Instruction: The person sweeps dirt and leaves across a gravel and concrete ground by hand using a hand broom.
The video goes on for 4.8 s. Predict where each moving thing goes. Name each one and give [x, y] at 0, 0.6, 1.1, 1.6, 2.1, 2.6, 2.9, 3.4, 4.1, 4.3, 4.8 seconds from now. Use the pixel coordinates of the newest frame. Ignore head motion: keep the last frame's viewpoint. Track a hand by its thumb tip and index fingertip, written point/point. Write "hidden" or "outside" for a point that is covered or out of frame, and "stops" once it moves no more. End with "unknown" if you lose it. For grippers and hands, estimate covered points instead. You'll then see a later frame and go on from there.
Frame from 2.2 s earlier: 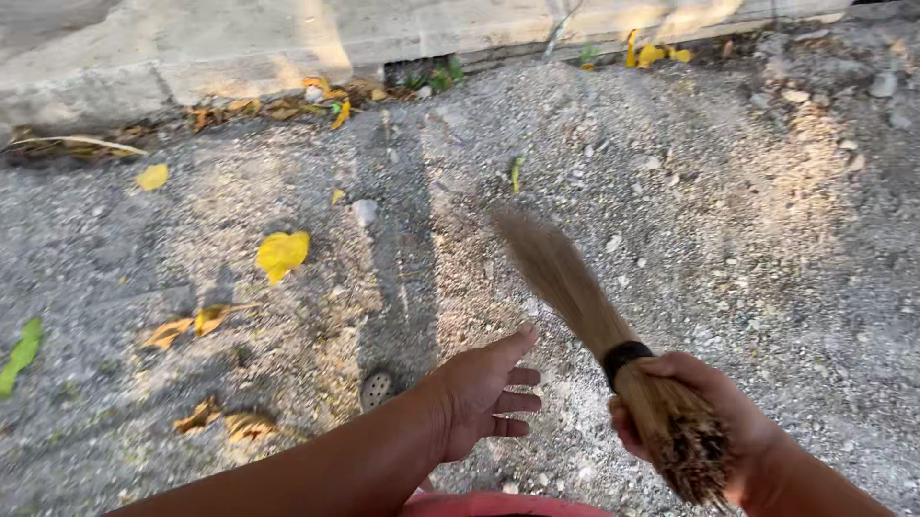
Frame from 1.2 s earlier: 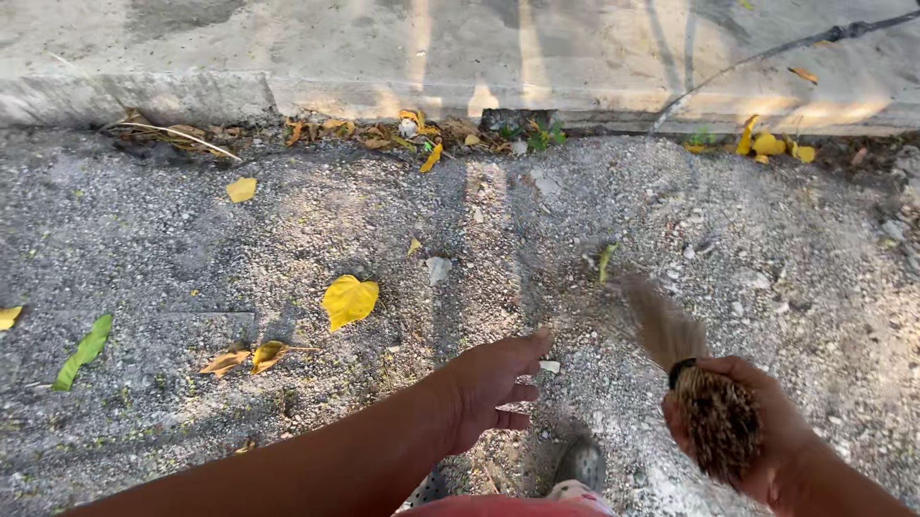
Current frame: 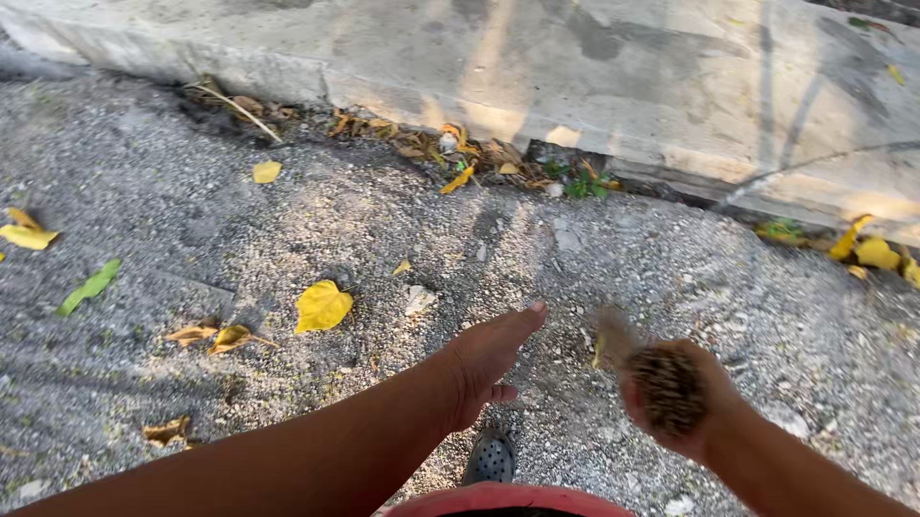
stick hand broom with black band: [644, 366] [460, 308] [332, 502] [377, 396] [374, 510] [430, 333] [436, 466] [477, 293] outside [355, 512] outside
dry orange leaf: [190, 335] [190, 335] [190, 335] [190, 335] [190, 335] [190, 335] [190, 335] [190, 335] [190, 335] [190, 335] [200, 279]
left hand: [539, 305]/[534, 320] [462, 276]/[480, 296] [314, 472]/[382, 457] outside [343, 507]/[381, 486] outside outside/[384, 515] outside/[369, 505] outside outside outside
right hand: [660, 347]/[636, 363] [492, 351]/[495, 338] [330, 461]/outside [389, 350]/[396, 384] [402, 483]/[419, 515] [443, 287]/[446, 329] [464, 420]/[476, 463] [494, 265]/[496, 285] outside [357, 460]/[374, 474] outside

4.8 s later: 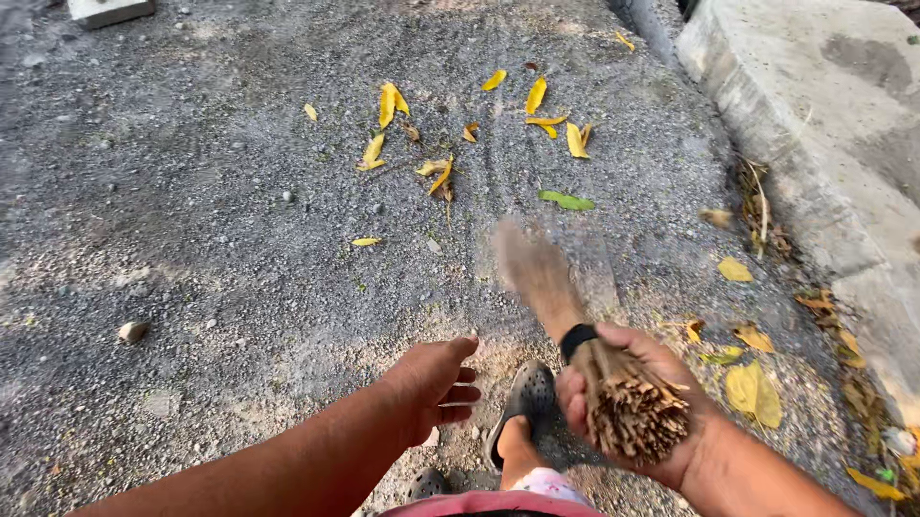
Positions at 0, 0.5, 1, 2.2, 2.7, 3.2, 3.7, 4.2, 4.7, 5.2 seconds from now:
stick hand broom with black band: [569, 327] [649, 248] [573, 265] [866, 338] [874, 391] outside [822, 426] outside [816, 371] outside
large heart-shaped yellow leaf: [752, 392] [752, 392] [752, 392] [752, 392] [752, 392] [752, 392] [793, 385] [679, 263] [622, 200] [622, 200]
small rounded yellow leaf: [735, 270] [735, 270] [735, 270] [735, 270] [735, 270] [735, 270] [735, 270] [735, 270] [804, 288] [639, 195]
dry orange leaf: [716, 217] [784, 224] [784, 224] [784, 224] [784, 224] [784, 224] [784, 224] [784, 224] [796, 259] [598, 172]
left hand: [471, 342]/[470, 356] [506, 292]/[498, 310] [533, 269]/[526, 290] [834, 385]/[810, 404] [892, 388]/[857, 408] [864, 447]/[826, 458] [784, 400]/[754, 407] [798, 370]/[778, 381] [772, 360]/[753, 370] [799, 374]/[783, 384]
right hand: [608, 327]/[581, 343] [679, 237]/[663, 262] [628, 248]/[602, 282] [894, 413]/[864, 450] [823, 505]/[744, 510] outside [851, 451]/[807, 451] outside [847, 395]/[797, 392] outside

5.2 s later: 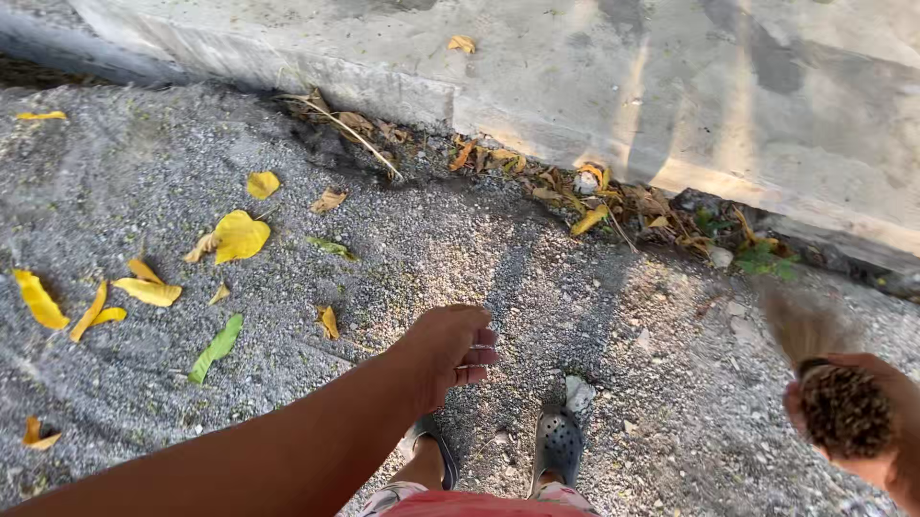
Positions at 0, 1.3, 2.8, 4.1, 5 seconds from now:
stick hand broom with black band: [816, 362] [204, 359] [167, 275] outside outside
large heart-shaped yellow leaf: [240, 236] [240, 236] [240, 236] outside outside
long green leaf: [217, 348] [217, 348] [217, 348] hidden outside
left hand: [484, 316]/[490, 320] [219, 397]/[259, 399] outside/[66, 493] outside outside
right hand: [815, 356]/[793, 370] [219, 317]/[225, 374] [105, 221]/[94, 241] outside outside

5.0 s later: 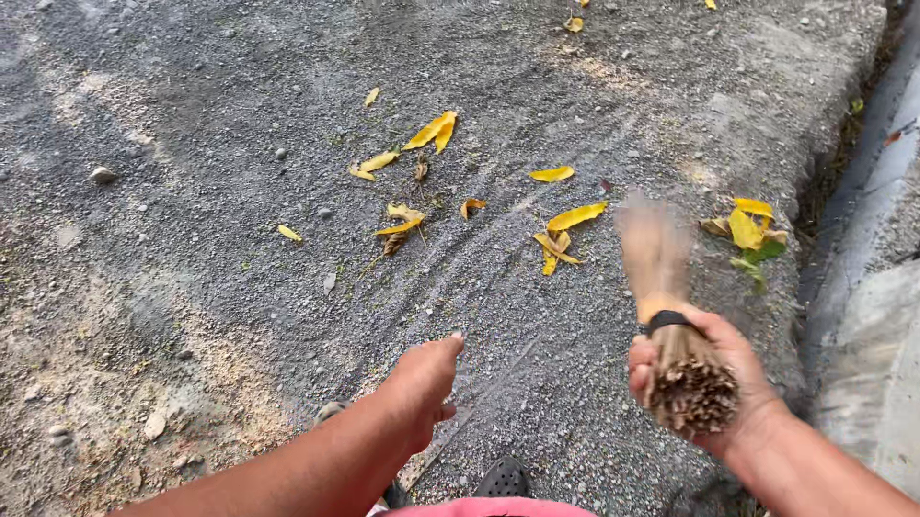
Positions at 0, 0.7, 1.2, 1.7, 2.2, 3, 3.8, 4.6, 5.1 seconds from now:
stick hand broom with black band: [664, 313] [580, 307] [278, 401] [470, 255] [327, 274] [284, 230] [320, 192] [275, 143] [461, 133]
long golden yellow leaf: [428, 131] [428, 131] [428, 131] [428, 131] [428, 131] [428, 131] [428, 131] [428, 131] [512, 63]
left hand: [457, 336]/[450, 347] [327, 371]/[332, 382] [260, 373]/[280, 383] [224, 350]/[242, 365] [242, 293]/[262, 312] [274, 223]/[288, 243] [272, 178]/[283, 202] [280, 151]/[294, 177] [330, 119]/[332, 146]
right hand: [678, 306]/[645, 338] [601, 291]/[583, 310] [321, 368]/[298, 411] [472, 251]/[460, 268] [355, 245]/[353, 260] [313, 213]/[300, 240] [349, 177]/[338, 194] [302, 131]/[290, 151] [467, 128]/[444, 151]

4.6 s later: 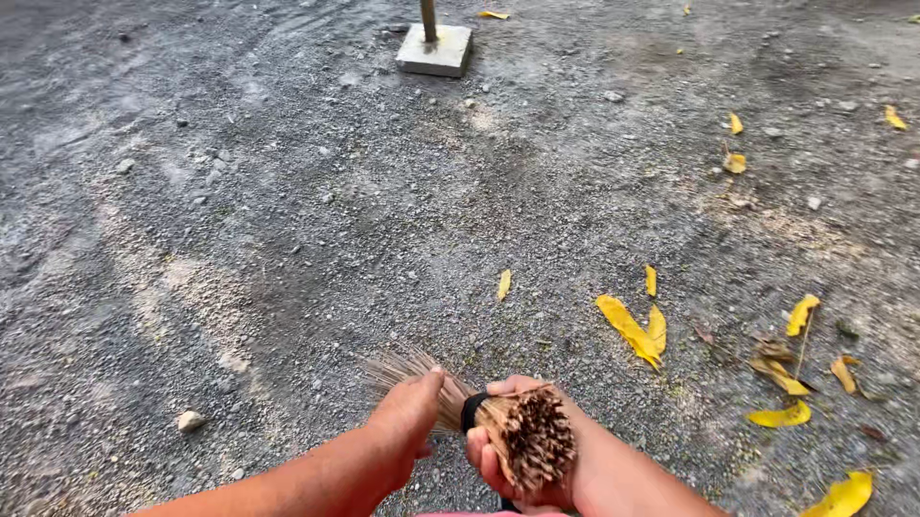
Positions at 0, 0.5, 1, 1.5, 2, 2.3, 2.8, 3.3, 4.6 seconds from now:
stick hand broom with black band: [466, 408] [696, 360] [697, 366] [661, 325] [735, 367] [779, 357] [666, 313] [802, 330] outside
long golden yellow leaf: [627, 327] [764, 269] [868, 257] [868, 257] [868, 257] [868, 257] [868, 257] [868, 257] hidden
tiny pale yellow leaf: [505, 284] [505, 284] [505, 284] [505, 284] [609, 285] hidden hidden hidden hidden
left hand: [432, 368]/[435, 383] [491, 316]/[475, 331] [504, 297]/[488, 314] [538, 281]/[524, 292] [541, 274]/[530, 273] [548, 271]/[536, 270] [583, 254]/[568, 254] [659, 255]/[640, 253] outside/[910, 470]
right hand: [502, 388]/[492, 424] [707, 356]/[672, 383] [757, 354]/[735, 370] [700, 340]/[664, 362] [790, 382]/[764, 380] [808, 368]/[769, 378] [704, 306]/[699, 317] [837, 346]/[792, 364] outside

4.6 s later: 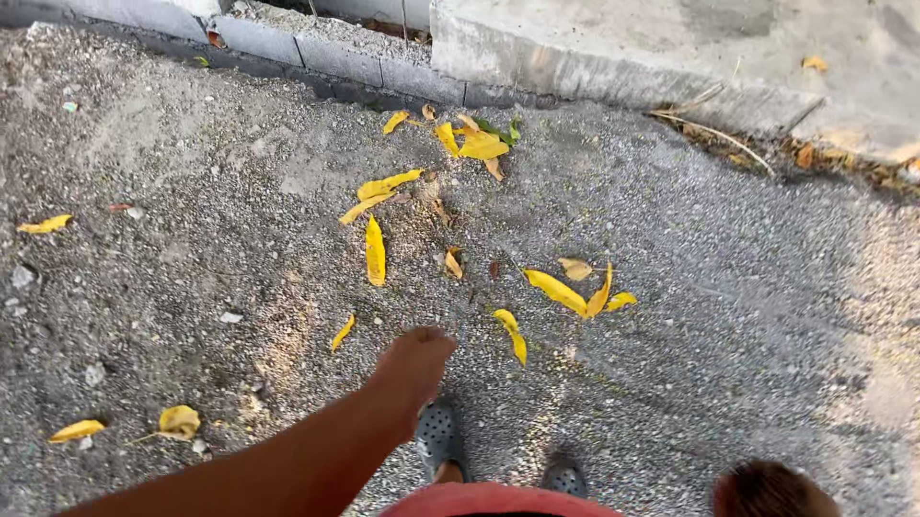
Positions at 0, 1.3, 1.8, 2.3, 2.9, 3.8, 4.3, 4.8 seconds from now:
stick hand broom with black band: [762, 488] [548, 270] [694, 355] [614, 256] [538, 176] [504, 115] [634, 115] [427, 99]
large heart-shaped yellow leaf: [482, 145] [482, 145] [482, 145] [482, 145] [482, 145] [440, 127] [332, 146] [332, 146]
left hand: [455, 342]/[448, 340] [494, 298]/[494, 301] [526, 266]/[522, 276] [551, 245]/[552, 267] [505, 191]/[498, 216] [466, 127]/[469, 147] [447, 109]/[458, 130] [411, 161]/[422, 173]
right hand: [729, 428]/[707, 434] [597, 283]/[553, 311] [705, 322]/[688, 321] [652, 265]/[618, 294] [562, 177]/[539, 201] [525, 109]/[508, 132] [631, 102]/[626, 124] [415, 86]/[423, 93]

